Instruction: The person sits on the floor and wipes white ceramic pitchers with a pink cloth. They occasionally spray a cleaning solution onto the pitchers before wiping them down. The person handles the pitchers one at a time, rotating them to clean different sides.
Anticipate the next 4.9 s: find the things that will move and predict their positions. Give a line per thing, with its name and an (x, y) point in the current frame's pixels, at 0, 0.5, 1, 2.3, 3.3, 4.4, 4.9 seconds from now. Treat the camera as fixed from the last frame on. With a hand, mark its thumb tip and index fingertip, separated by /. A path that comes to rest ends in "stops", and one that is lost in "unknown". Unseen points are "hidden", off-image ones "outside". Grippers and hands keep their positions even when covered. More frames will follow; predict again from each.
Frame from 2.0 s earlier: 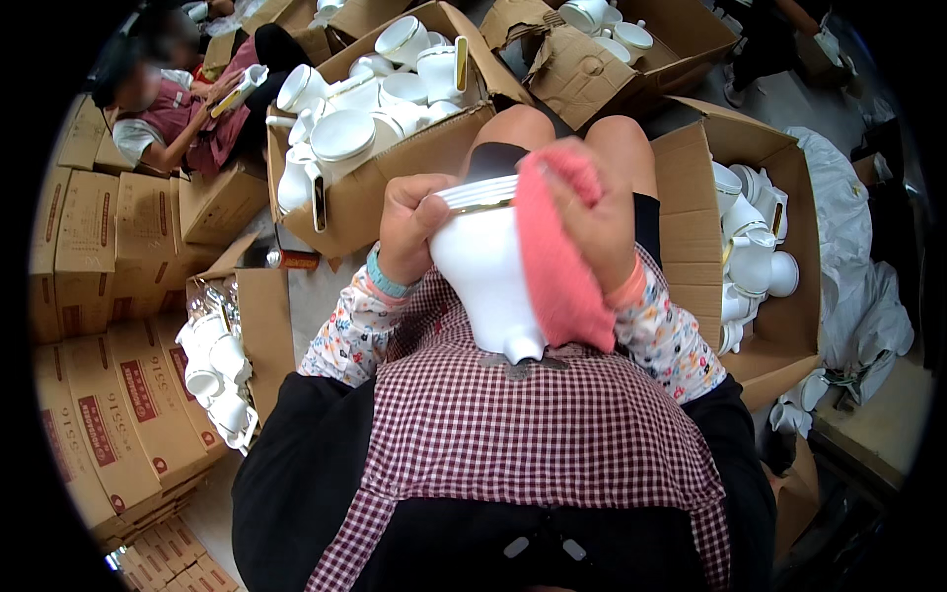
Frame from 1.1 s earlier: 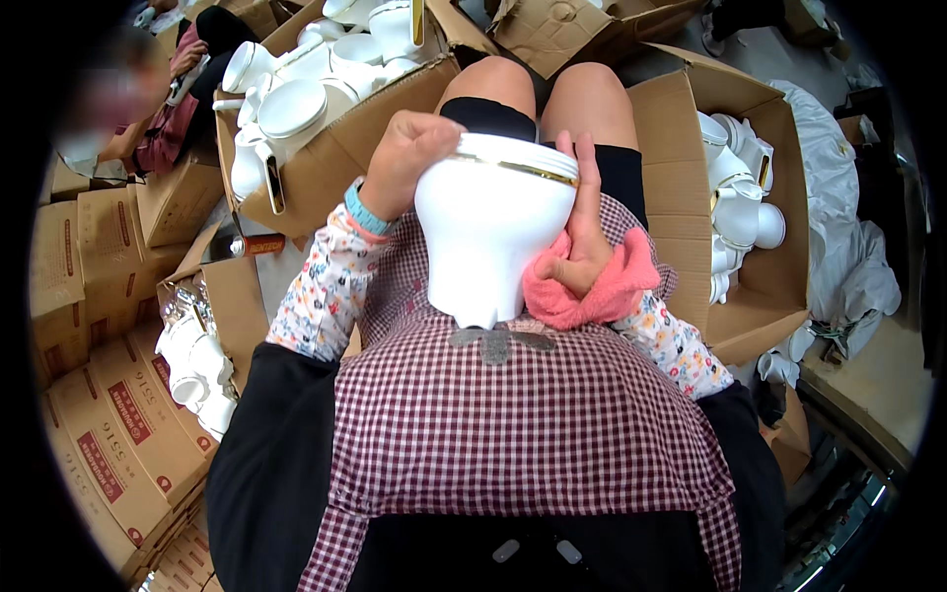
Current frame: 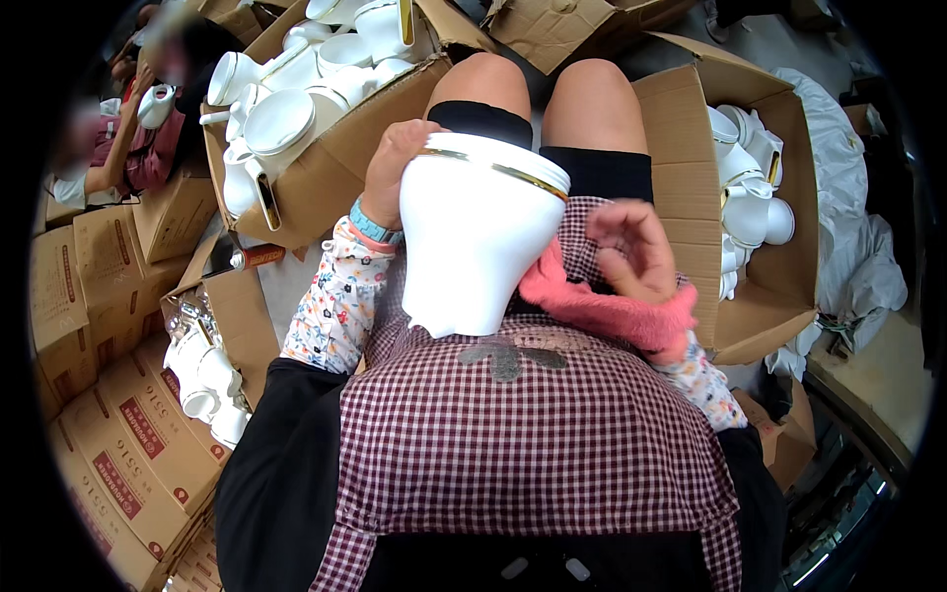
white pitcher with gold trim: (476, 229) (497, 213) (391, 219) (421, 224) (437, 210) (415, 203) (413, 235)
pink cloth: (604, 308) (586, 267) (500, 229) (481, 195) (484, 257) (520, 262) (578, 207)
left hand: (412, 119)/(453, 137) (462, 107)/(488, 125) (321, 170)/(357, 155) (340, 203)/(380, 211) (395, 165)/(422, 191) (345, 199)/(382, 178) (379, 257)/(359, 227)
right hand: (587, 277)/(603, 216) (593, 281)/(589, 270) (496, 252)/(487, 238) (470, 157)/(475, 141) (448, 226)/(455, 221) (496, 212)/(494, 204) (574, 165)/(591, 150)

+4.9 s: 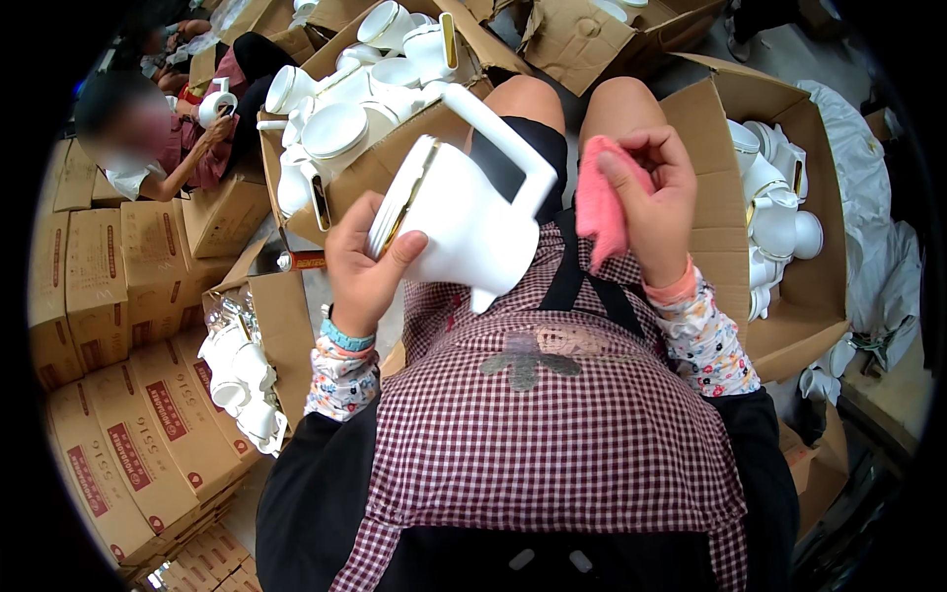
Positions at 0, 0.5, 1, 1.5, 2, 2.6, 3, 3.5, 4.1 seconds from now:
white pitcher with gold trim: (456, 219) (463, 251) (462, 255) (463, 248) (467, 246) (468, 256) (473, 241) (462, 248) (453, 239)
pink cloth: (604, 200) (546, 202) (552, 171) (533, 170) (541, 206) (575, 138) (530, 171) (523, 168) (484, 265)
left hand: (425, 234)/(408, 212) (476, 197)/(489, 170) (463, 204)/(480, 176) (469, 198)/(489, 170) (478, 194)/(495, 167) (461, 232)/(475, 191) (492, 252)/(512, 206) (448, 261)/(438, 216) (415, 217)/(406, 225)
right hand: (598, 162)/(612, 149) (535, 251)/(527, 240) (559, 167)/(543, 154) (539, 186)/(528, 178) (539, 219)/(534, 214) (585, 120)/(577, 109) (526, 171)/(528, 161) (532, 131)/(514, 143) (458, 225)/(433, 227)

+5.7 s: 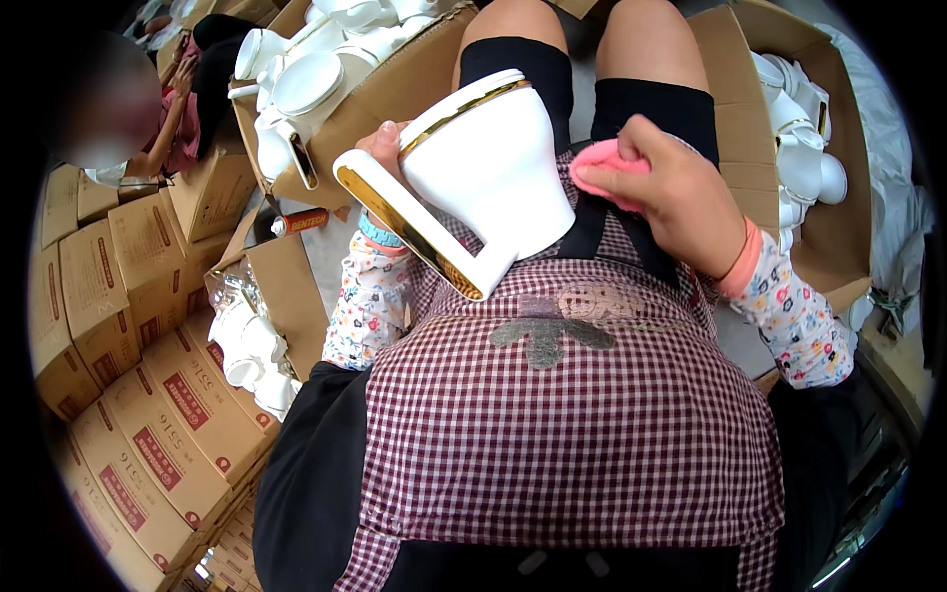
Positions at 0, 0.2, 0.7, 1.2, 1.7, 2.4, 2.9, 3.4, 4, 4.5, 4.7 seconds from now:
white pitcher with gold trim: (485, 170) (485, 164) (499, 165) (499, 156) (437, 152) (381, 164) (378, 115) (382, 113) (368, 157) (390, 131) (392, 127)
pink cloth: (604, 170) (545, 199) (550, 191) (574, 168) (544, 127) (466, 133) (438, 128) (431, 130) (441, 162) (463, 159) (463, 160)
orange spray can: (302, 221) (302, 221) (302, 221) (302, 221) (302, 221) (302, 221) (302, 221) (310, 228) (349, 248) (374, 243) (373, 240)
left hand: (382, 121)/(438, 126) (397, 110)/(448, 123) (425, 113)/(436, 157) (411, 104)/(429, 140) (372, 100)/(372, 132) (324, 168)/(321, 164) (312, 236)/(288, 256) (323, 228)/(305, 245) (386, 239)/(335, 240) (393, 215)/(356, 196) (385, 204)/(352, 187)
right hand: (623, 202)/(578, 192) (573, 227)/(532, 221) (566, 237)/(531, 233) (600, 180)/(584, 175) (514, 137)/(481, 79) (437, 146)/(434, 138) (409, 99)/(408, 97) (405, 100)/(408, 95) (392, 150)/(413, 140) (406, 136)/(421, 129) (408, 134)/(423, 127)

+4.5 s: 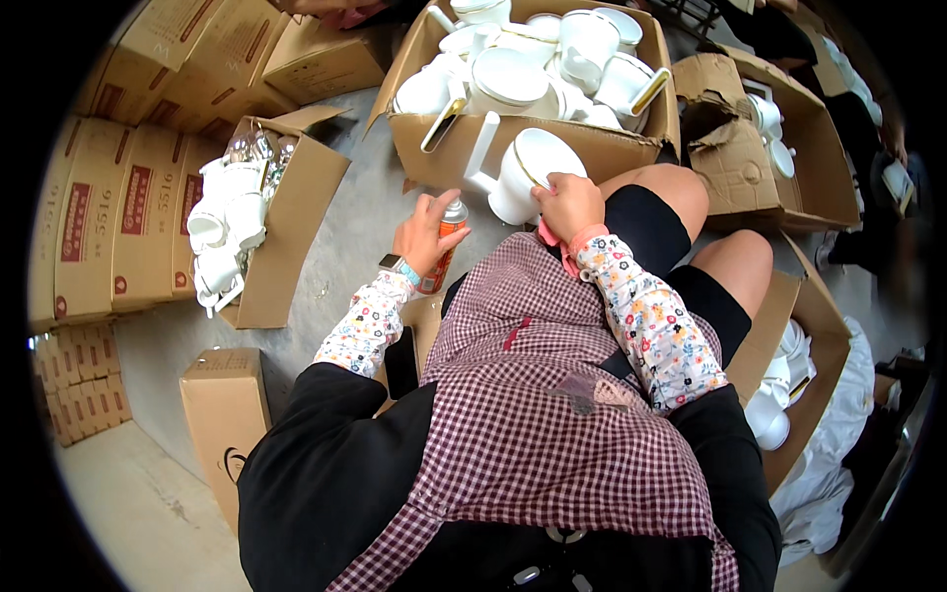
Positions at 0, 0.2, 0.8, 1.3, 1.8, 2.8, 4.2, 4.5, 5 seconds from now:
pink cloth: (559, 246) (559, 246) (554, 244) (553, 242) (555, 239) (559, 238) (599, 212) (599, 208) (598, 219)
orange spray can: (442, 244) (444, 241) (448, 243) (436, 239) (451, 245) (452, 238) (467, 225) (465, 229) (374, 201)
left hand: (466, 233)/(454, 192) (468, 219)/(456, 182) (478, 219)/(465, 183) (459, 213)/(446, 178) (479, 234)/(474, 194) (477, 228)/(469, 186) (476, 248)/(482, 204) (471, 255)/(475, 210) (389, 200)/(340, 176)
right hand: (539, 191)/(550, 195) (542, 191)/(552, 195) (538, 189)/(548, 193) (537, 189)/(546, 192) (538, 185)/(548, 185) (539, 185)/(547, 177) (594, 173)/(586, 175) (596, 168)/(588, 172) (601, 183)/(581, 180)

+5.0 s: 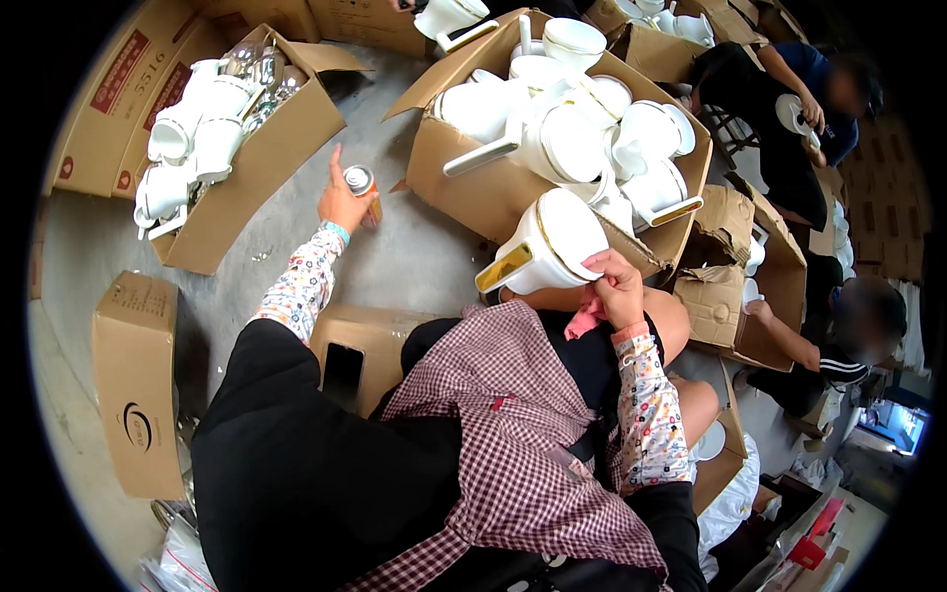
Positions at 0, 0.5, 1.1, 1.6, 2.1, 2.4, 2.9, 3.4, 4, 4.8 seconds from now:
white pitcher with gold trim: (550, 244) (554, 244) (556, 242) (556, 245) (571, 237) (581, 271) (648, 316) (682, 347) (669, 358) (668, 397)
pink cloth: (584, 314) (582, 320) (582, 320) (582, 321) (597, 305) (633, 311) (699, 365) (714, 397) (705, 400) (710, 394)
orange spray can: (363, 192) (364, 129) (377, 105) (377, 122) (387, 94) stops
left hand: (375, 195)/(337, 146) (372, 122)/(325, 92) (384, 97)/(329, 76) (382, 101)/(326, 83) (432, 85)/(397, 54) (580, 241)/(576, 213) (626, 351)/(612, 321) (689, 342)/(691, 306) (657, 365)/(658, 333) (670, 384)/(669, 354)
right hand: (601, 281)/(586, 272) (601, 290)/(586, 280) (598, 291)/(584, 280) (598, 293)/(585, 282) (616, 273)/(610, 264) (635, 268)/(625, 260) (735, 332)/(750, 308) (709, 397)/(737, 385) (701, 413)/(732, 372) (714, 397)/(722, 345)

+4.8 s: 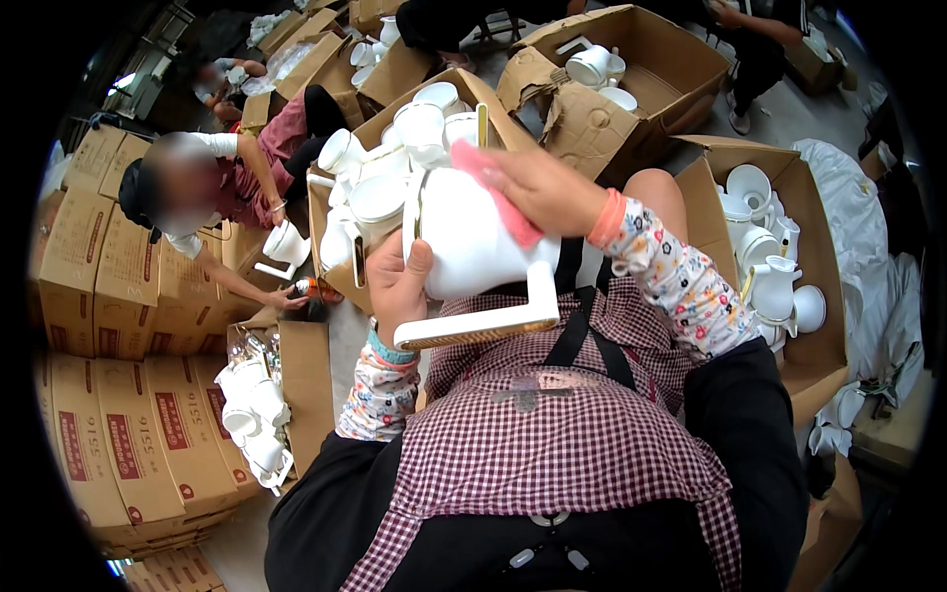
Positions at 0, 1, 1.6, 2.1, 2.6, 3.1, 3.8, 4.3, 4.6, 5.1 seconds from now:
white pitcher with gold trim: (466, 237) (472, 244) (429, 218) (475, 225) (478, 238) (444, 211) (468, 235) (474, 235) (498, 229) (490, 216)
pink cloth: (497, 192) (498, 211) (463, 210) (522, 190) (529, 182) (518, 180) (537, 210) (549, 203) (521, 177) (563, 203)
left hand: (408, 242)/(433, 224) (430, 232)/(450, 224) (436, 221)/(444, 224) (472, 252)/(460, 263) (517, 294)/(492, 294) (423, 224)/(431, 223) (403, 204)/(447, 186) (424, 213)/(446, 198) (454, 222)/(474, 205) (467, 227)/(477, 201)
right hand: (477, 195)/(456, 171) (489, 214)/(472, 181) (475, 229)/(455, 170) (507, 206)/(487, 178) (518, 181)/(495, 175) (529, 226)/(504, 183) (514, 207)/(543, 153) (528, 201)/(540, 160) (526, 185)/(554, 158) (560, 198)/(568, 163)

